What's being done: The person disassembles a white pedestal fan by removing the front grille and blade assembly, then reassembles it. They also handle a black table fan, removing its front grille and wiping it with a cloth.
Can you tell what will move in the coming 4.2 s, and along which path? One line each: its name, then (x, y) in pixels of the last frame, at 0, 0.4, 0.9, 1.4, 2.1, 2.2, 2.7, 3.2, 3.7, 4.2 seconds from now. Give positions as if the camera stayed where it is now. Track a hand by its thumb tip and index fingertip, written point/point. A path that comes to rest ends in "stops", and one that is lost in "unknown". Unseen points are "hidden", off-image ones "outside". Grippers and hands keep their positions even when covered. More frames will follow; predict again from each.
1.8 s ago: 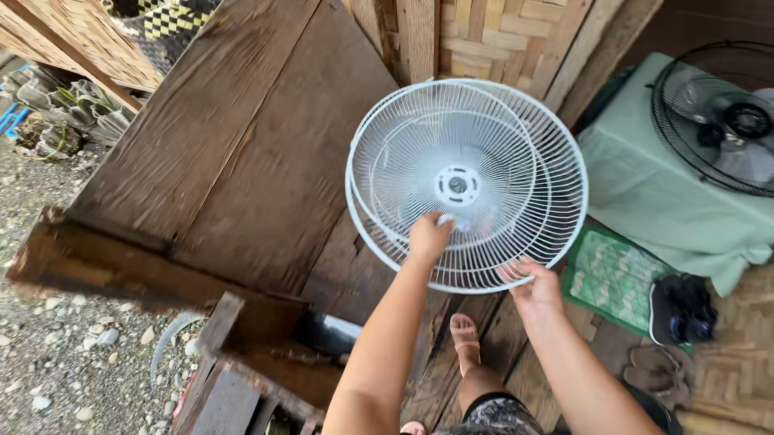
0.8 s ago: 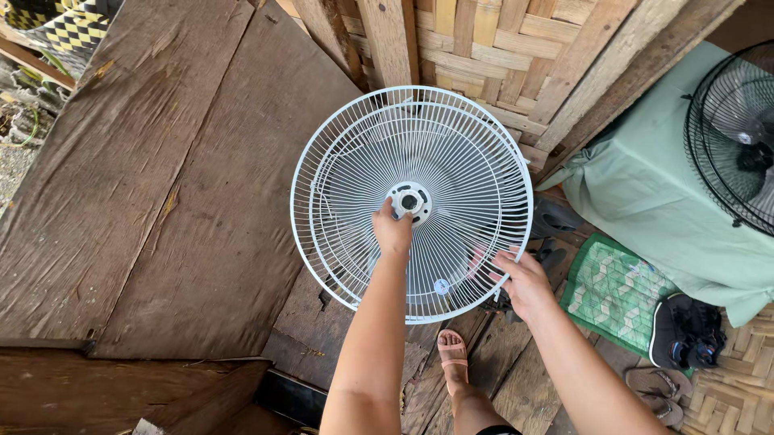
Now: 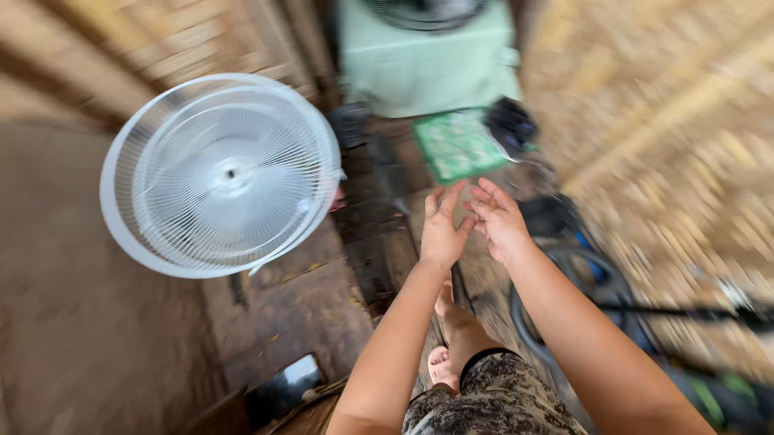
left hand: (472, 223)/(462, 184) (624, 282)/(649, 257) (769, 360)/outside outside outside outside outside outside outside outside
right hand: (475, 202)/(480, 181) (655, 263)/(653, 250) outside outside outside outside outside outside outside outside

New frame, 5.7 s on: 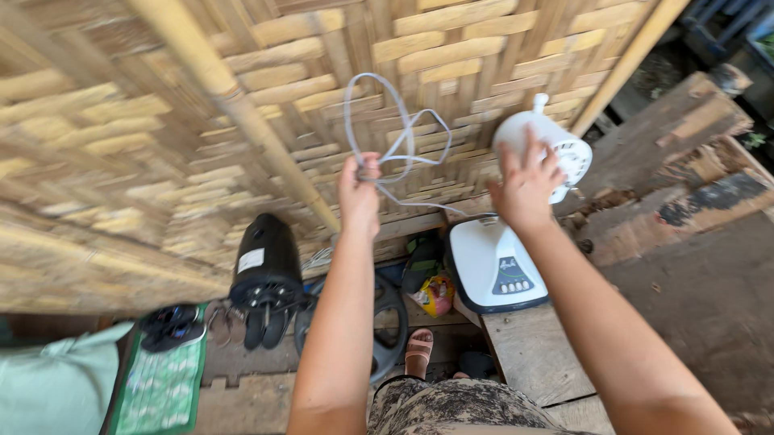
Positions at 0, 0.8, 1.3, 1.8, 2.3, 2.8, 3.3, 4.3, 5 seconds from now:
white fan's power cord: (389, 139) (363, 229) (436, 284) (493, 259) (445, 233) (477, 225) (479, 240) (488, 225) (477, 230)
left hand: (374, 158)/(377, 155) (342, 282)/(338, 275) (381, 229)/(368, 216) (479, 207)/(475, 222) (432, 194)/(438, 200) (469, 207)/(479, 217) (451, 191)/(460, 201) (489, 204)/(499, 210) (456, 183)/(465, 186)
right hand: (491, 189)/(502, 148) (483, 171)/(480, 167) (484, 195)/(492, 174) (485, 224)/(488, 212) (507, 302)/(502, 310) (475, 207)/(475, 217) (493, 309)/(494, 312) (499, 225)/(497, 199) (484, 294)/(477, 299)

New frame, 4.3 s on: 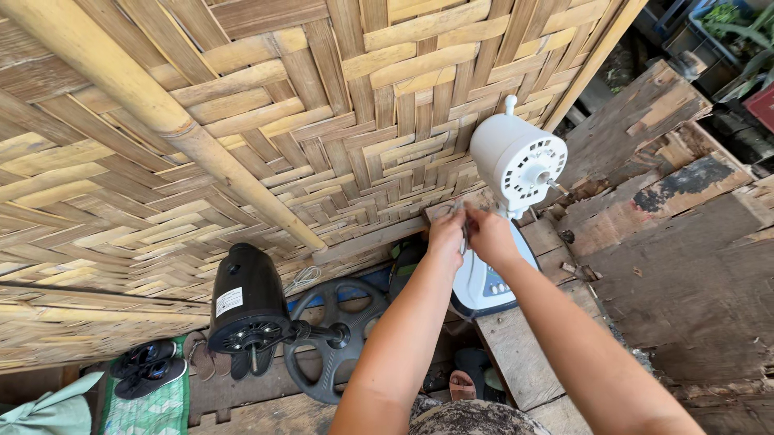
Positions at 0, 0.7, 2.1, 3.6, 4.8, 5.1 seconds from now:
white fan body with base: (505, 215) (505, 215) (505, 215) (505, 215) (534, 221) (513, 225)
white fan's power cord: (467, 242) (456, 247) (462, 221) (455, 143) (485, 115) (539, 102)
left hand: (462, 209)/(472, 213) (427, 191)/(436, 194) (421, 185)/(427, 191) (435, 155)/(456, 164) (455, 127)/(452, 123) (501, 127)/(508, 116)
right hand: (474, 229)/(469, 203) (470, 300)/(463, 306) (479, 266)/(481, 242) (473, 148)/(461, 135) (518, 189)/(535, 144) (486, 179)/(507, 149)

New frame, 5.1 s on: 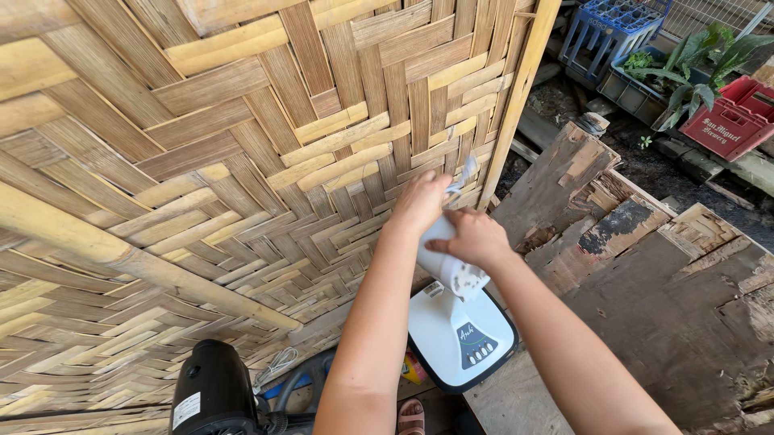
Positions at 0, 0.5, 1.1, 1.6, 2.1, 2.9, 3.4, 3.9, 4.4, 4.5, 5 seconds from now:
white fan body with base: (461, 296) (454, 285) (460, 296) (449, 285) (448, 282) (449, 279) (450, 280) (434, 293) (442, 292) stops
white fan's power cord: (460, 181) (433, 189) (438, 205) (415, 197) stops
left hand: (441, 197)/(446, 186) (441, 203)/(439, 177) (431, 224)/(430, 204) (443, 264)/(443, 210) (436, 251)/(446, 206) (431, 261)/(454, 218) (432, 264)/(446, 217) (422, 266)/(402, 215) outside/(593, 401) outside outside
right hand: (431, 250)/(451, 217) (439, 201)/(442, 167) (469, 211)/(467, 185) (498, 226)/(496, 222) (439, 294)/(449, 274) (439, 294)/(442, 289) (433, 296)/(441, 285) (486, 329)/(500, 303) (585, 420)/(614, 402) outside outside

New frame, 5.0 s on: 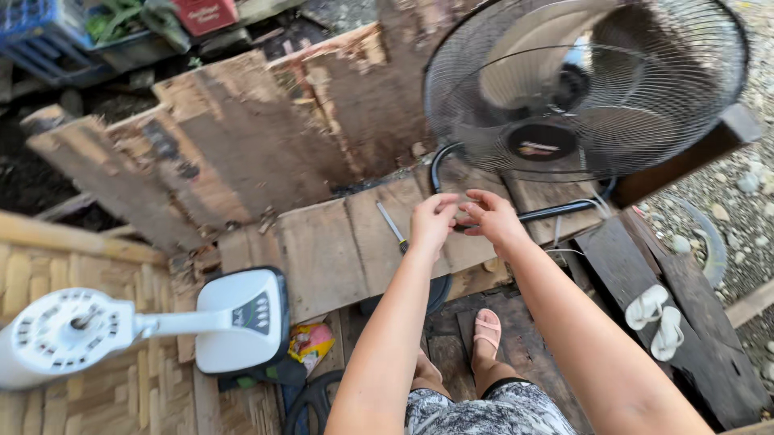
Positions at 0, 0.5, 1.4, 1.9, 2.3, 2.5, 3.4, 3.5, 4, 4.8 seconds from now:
yellow and black screwdriver: (398, 236) (398, 236) (399, 230) (436, 214) (352, 242) (304, 270) (315, 253) stops
black fan's grey power cord: (580, 217) (580, 217) (580, 217) (580, 217) (580, 217) (580, 217) (580, 217) (580, 217) (674, 155) outside
left hand: (453, 204)/(456, 196) (479, 108)/(465, 105) (412, 241)/(399, 239) (457, 236)/(434, 221) (374, 259)/(357, 251) (331, 287)/(315, 279) (491, 231)/(493, 208) (520, 228)/(523, 207) (558, 209)/(560, 195) (679, 178)/(675, 180)
right hand: (469, 203)/(469, 192) (595, 160)/(579, 176) (505, 219)/(508, 213) (463, 238)/(458, 224) (378, 258)/(371, 250) (327, 282)/(322, 277) (499, 227)/(498, 215) (532, 225)/(537, 210) (589, 212)/(584, 215) (609, 205)/(605, 204)

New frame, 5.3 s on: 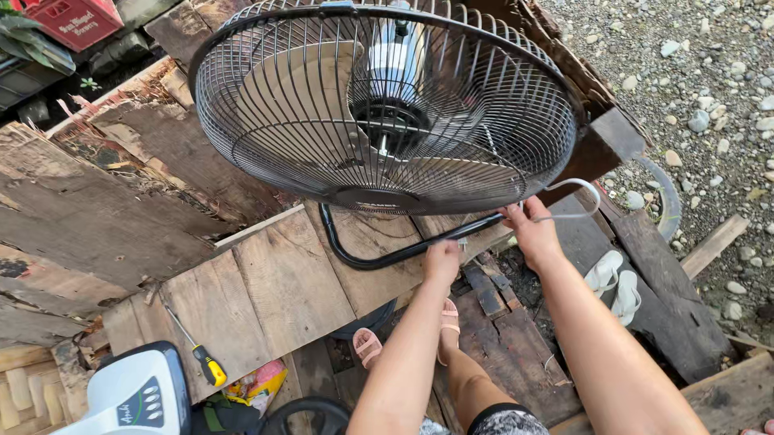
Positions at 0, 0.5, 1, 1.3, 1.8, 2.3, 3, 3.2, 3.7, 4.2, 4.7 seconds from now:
black table fan with tube stand: (387, 124) (387, 124) (390, 143) (387, 153) (301, 183) (289, 203) (296, 190) (293, 188) (299, 191) (316, 180) (313, 177)
black fan's grey power cord: (571, 199) (602, 182) (611, 140) (592, 132) (504, 107) (485, 117) (467, 110) (461, 106) (462, 111) (527, 156) (474, 32)
left hand: (456, 247)/(456, 245) (448, 238)/(445, 233) (231, 185)/(244, 168) (215, 161)/(232, 149) (127, 236)/(158, 227) (135, 256)/(162, 240) (142, 227)/(160, 218) (135, 227)/(154, 221) (139, 232)/(159, 229) (242, 271)/(254, 263) (341, 268)/(343, 268)
right hand: (512, 205)/(508, 201) (522, 180)/(521, 177) (530, 153)/(512, 148) (543, 142)/(503, 131) (450, 118)/(422, 118) (443, 143)/(414, 139) (459, 116)/(429, 139) (451, 110)/(431, 134) (451, 104)/(443, 134) (512, 147)/(516, 154) (468, 28)/(465, 16)

